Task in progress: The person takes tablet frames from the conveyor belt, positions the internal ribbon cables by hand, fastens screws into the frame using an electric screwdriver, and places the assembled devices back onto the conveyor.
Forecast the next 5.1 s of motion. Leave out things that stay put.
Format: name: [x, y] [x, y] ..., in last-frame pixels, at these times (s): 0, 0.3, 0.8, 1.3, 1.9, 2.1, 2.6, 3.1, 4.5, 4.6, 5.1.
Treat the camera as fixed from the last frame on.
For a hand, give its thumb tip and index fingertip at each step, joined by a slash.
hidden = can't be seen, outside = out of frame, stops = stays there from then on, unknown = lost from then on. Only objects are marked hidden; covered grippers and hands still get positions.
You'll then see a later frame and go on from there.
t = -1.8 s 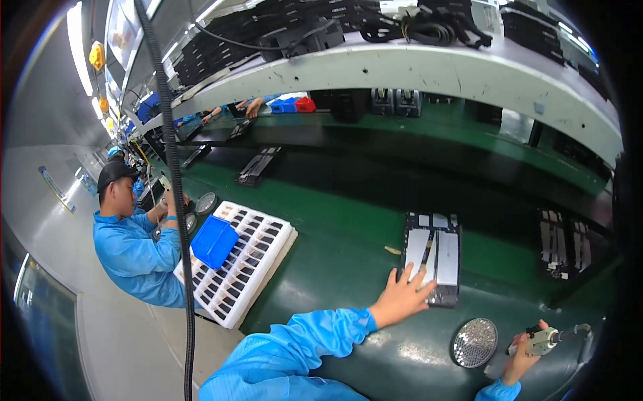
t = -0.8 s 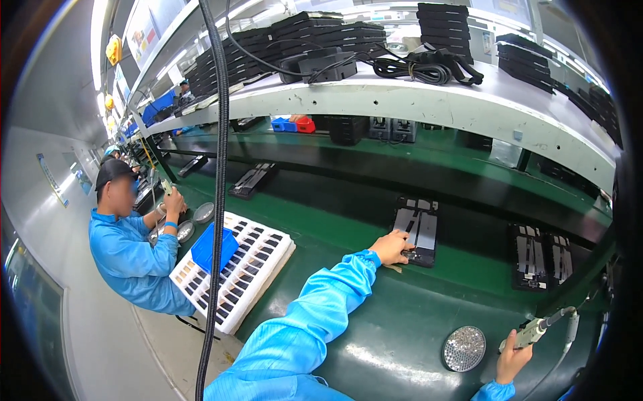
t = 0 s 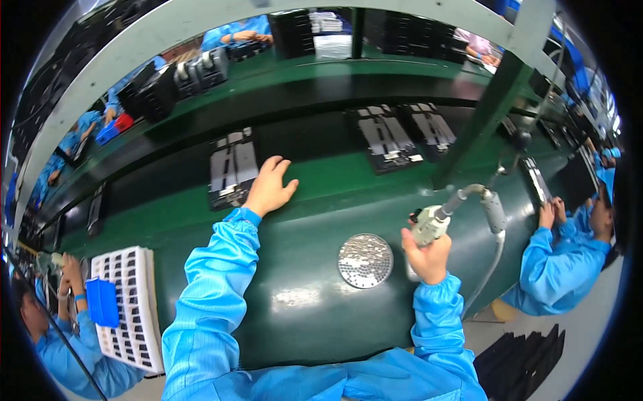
pale green electric screwdriver: [428, 227] [434, 226] [435, 227] [434, 218] [440, 218] [443, 220] [444, 224] [454, 226] [382, 262] [381, 264] [360, 271]
black and silver tablet frame: [385, 138] [385, 138] [356, 154] [277, 255] [282, 262] [283, 259] [279, 256] [280, 246] [284, 243] stops
left hand: [295, 183]/[288, 161] [373, 180]/[369, 152] [336, 186]/[349, 165] [266, 300]/[273, 281] [315, 307]/[316, 295] [312, 304]/[317, 295] [318, 311]/[317, 301] [310, 307]/[322, 294] [317, 300]/[328, 288] stops
right hand: [404, 234]/[415, 220] [409, 230]/[422, 215] [409, 232]/[421, 219] [406, 225]/[412, 217] [412, 227]/[421, 208] [413, 228]/[421, 209] [411, 232]/[422, 210] [419, 234]/[428, 209] [360, 275]/[364, 246] [364, 276]/[368, 246] [345, 286]/[347, 258]

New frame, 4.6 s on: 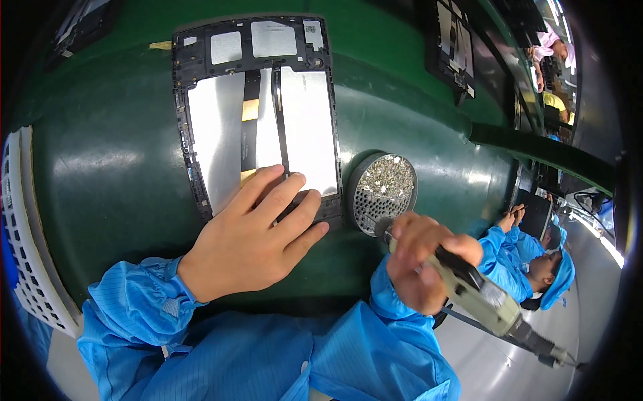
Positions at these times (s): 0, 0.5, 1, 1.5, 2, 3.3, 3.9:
pale green electric screwdriver: [478, 296] [466, 314] [463, 307] [459, 309] [455, 310] [455, 310] [487, 378]
left hand: [297, 243]/[317, 225] [300, 242]/[316, 224] [299, 243]/[317, 226] [299, 242]/[315, 225] [297, 241]/[315, 224] [299, 240]/[316, 224] [329, 269]/[347, 250]
right hand: [426, 276]/[458, 236] [401, 293]/[437, 258] [395, 288]/[432, 250] unknown

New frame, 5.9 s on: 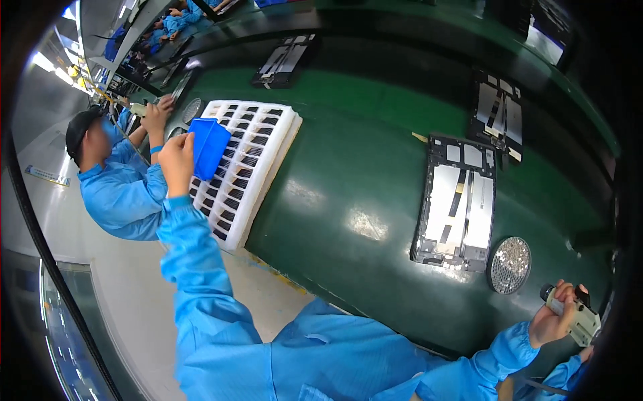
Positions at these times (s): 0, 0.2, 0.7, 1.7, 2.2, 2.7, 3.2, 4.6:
pale green electric screwdriver: [577, 317] [578, 327] [573, 312] [548, 279] [550, 282] [544, 285] stops
left hand: [192, 136]/[188, 137] [194, 126]/[190, 126] [442, 268]/[458, 253] [448, 274]/[464, 269] [451, 273]/[465, 268] [454, 274]/[466, 268] [454, 275]/[466, 269] [451, 275]/[460, 268]
right hand: [569, 302]/[579, 286] [568, 307]/[580, 293] [554, 296]/[569, 274] [518, 280]/[533, 255] [522, 284]/[540, 259] [513, 287]/[530, 263] [505, 285]/[523, 264] [514, 286]/[530, 263]

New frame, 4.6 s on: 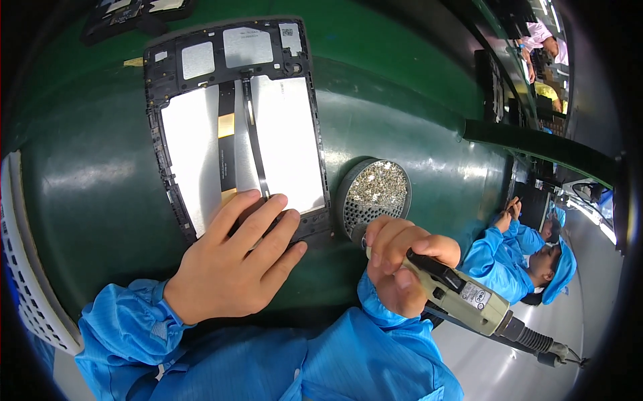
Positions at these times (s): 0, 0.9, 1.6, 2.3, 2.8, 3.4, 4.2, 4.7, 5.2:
pale green electric screwdriver: [461, 293] [433, 348] [478, 329] [489, 291] [482, 274] [481, 256] [494, 234] [497, 245] [465, 307]
black and silver tablet frame: [239, 133] [231, 136] [237, 162] [252, 143] [220, 47] [57, 61] stops
black and silver tablet frame: [136, 14] [136, 14] [136, 14] [136, 14] [136, 14] hidden [204, 253] [251, 224] [238, 174]
left hand: [282, 262]/[291, 246] [287, 258]/[288, 246] [292, 241]/[287, 232] [270, 251]/[277, 242] [221, 168]/[245, 137] unknown
right hand: [402, 283]/[429, 244] [353, 322]/[386, 297] [418, 316]/[452, 277] [442, 278]/[470, 244] [444, 255]/[467, 229] [457, 232]/[475, 216] [469, 220]/[491, 188] [474, 236]/[485, 195] [416, 283]/[449, 256]

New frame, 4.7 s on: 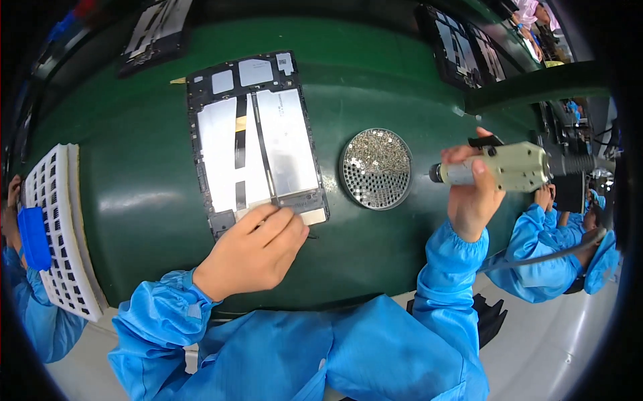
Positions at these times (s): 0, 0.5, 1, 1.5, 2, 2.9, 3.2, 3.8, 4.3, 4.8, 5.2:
pale green electric screwdriver: [510, 167] [475, 202] [458, 188] [461, 190] [461, 227] [492, 234] [466, 236] [440, 227] [438, 218] [456, 211] [476, 187]
black and silver tablet frame: [255, 145] [256, 144] [255, 144] [256, 143] [260, 144] [282, 143] [260, 140] [259, 144] [271, 141] [282, 137] [286, 140]
left hand: [288, 248]/[300, 231] [289, 249]/[297, 233] [306, 248]/[305, 234] [304, 242]/[304, 223] [310, 240]/[309, 222] [321, 242]/[326, 227] [295, 247]/[311, 225] [304, 242]/[305, 235] [311, 238]/[317, 229] [321, 228]/[331, 218] [319, 230]/[332, 220]
right hand: [478, 161]/[480, 127] [417, 198]/[439, 160] [410, 193]/[420, 151] [406, 185]/[427, 151] [415, 234]/[433, 183] [436, 240]/[466, 195] [411, 239]/[440, 191] [388, 242]/[413, 195] [377, 232]/[401, 196] [409, 224]/[426, 186] [429, 197]/[439, 160]

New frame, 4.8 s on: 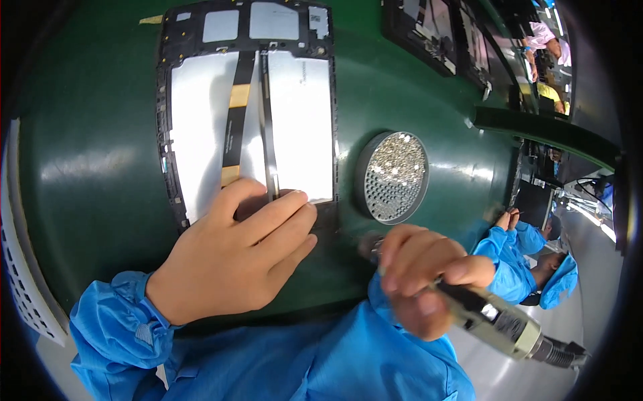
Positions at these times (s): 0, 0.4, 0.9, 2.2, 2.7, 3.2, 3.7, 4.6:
pale green electric screwdriver: [490, 319] [508, 274] [501, 301] outside outside [516, 339] [525, 310] [504, 272]
black and silver tablet frame: [250, 115] [254, 122] [211, 116] [215, 118] [217, 120] [209, 122] [208, 117] hidden
left hand: [293, 255]/[307, 241] [289, 256]/[309, 245] [250, 265]/[269, 255] [254, 271]/[256, 259] [258, 268]/[262, 255] [244, 265]/[242, 262] [223, 263]/[252, 249] [67, 87]/[83, 51]
right hand: [426, 304]/[467, 272] [451, 261]/[479, 223] [429, 276]/[461, 233] [319, 371]/[372, 367] [298, 364]/[338, 362] [459, 313]/[506, 278] [474, 285]/[512, 248] [469, 247]/[493, 224]

